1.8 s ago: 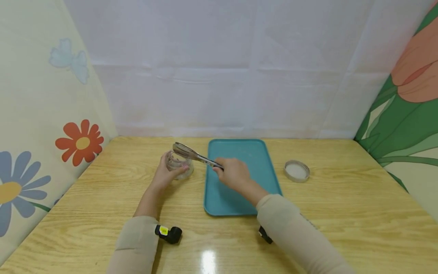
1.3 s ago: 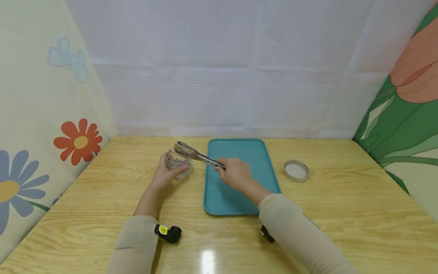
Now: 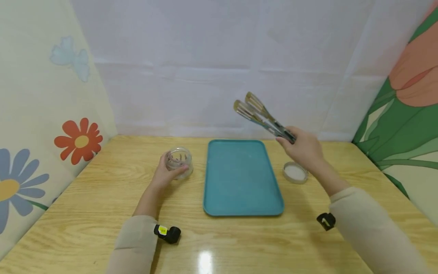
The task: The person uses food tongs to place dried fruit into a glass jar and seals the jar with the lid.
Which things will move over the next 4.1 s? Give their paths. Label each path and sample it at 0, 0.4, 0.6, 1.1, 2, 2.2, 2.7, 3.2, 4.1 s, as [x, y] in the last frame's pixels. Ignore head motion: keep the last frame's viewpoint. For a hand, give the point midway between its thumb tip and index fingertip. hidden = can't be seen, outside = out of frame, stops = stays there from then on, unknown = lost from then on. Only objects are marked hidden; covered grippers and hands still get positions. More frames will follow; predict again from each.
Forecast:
metal food tongs: [268, 122] [316, 113] [329, 121] [337, 148] [336, 168] [336, 170] [337, 174] [337, 176] [339, 180]
right hand: [272, 134] [314, 127] [329, 134] [336, 162] [336, 183] [335, 184] [333, 188] unknown

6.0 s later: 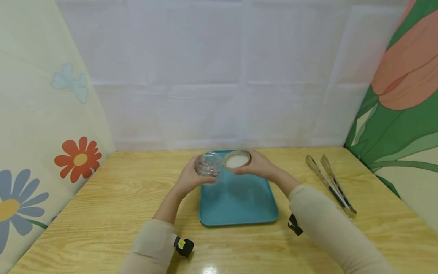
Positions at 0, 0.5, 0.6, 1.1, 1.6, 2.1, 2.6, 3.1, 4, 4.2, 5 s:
clear glass jar: [209, 166] [215, 167] [217, 168] [222, 173] [222, 172] [223, 173] [224, 173] [227, 173] [230, 173] [231, 175] [229, 169]
round white jar lid: [237, 160] [237, 151] [232, 153] [225, 160] [225, 159] [226, 160] [227, 161] [230, 160] [231, 159] [232, 161] [230, 155]
left hand: [202, 166] [209, 167] [212, 168] [220, 169] [218, 168] [220, 166] [220, 167] [223, 166] [224, 166] [225, 168] [224, 161]
right hand: [229, 162] [229, 150] [227, 149] [217, 154] [215, 160] [216, 161] [219, 161] [221, 161] [222, 159] [223, 160] [224, 154]

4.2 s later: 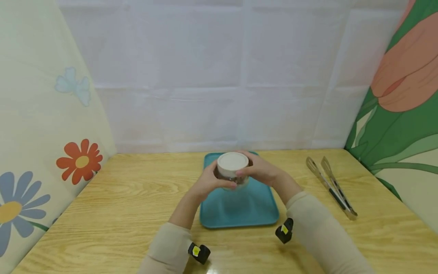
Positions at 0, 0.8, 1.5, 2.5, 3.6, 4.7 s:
clear glass jar: [231, 177] [229, 171] [234, 181] [234, 181] [187, 168] [172, 180]
round white jar lid: [233, 163] [231, 157] [235, 167] [235, 166] [185, 158] [170, 170]
left hand: [226, 170] [225, 163] [229, 174] [228, 172] [179, 163] [164, 176]
right hand: [224, 161] [224, 156] [227, 165] [228, 162] [256, 151] unknown

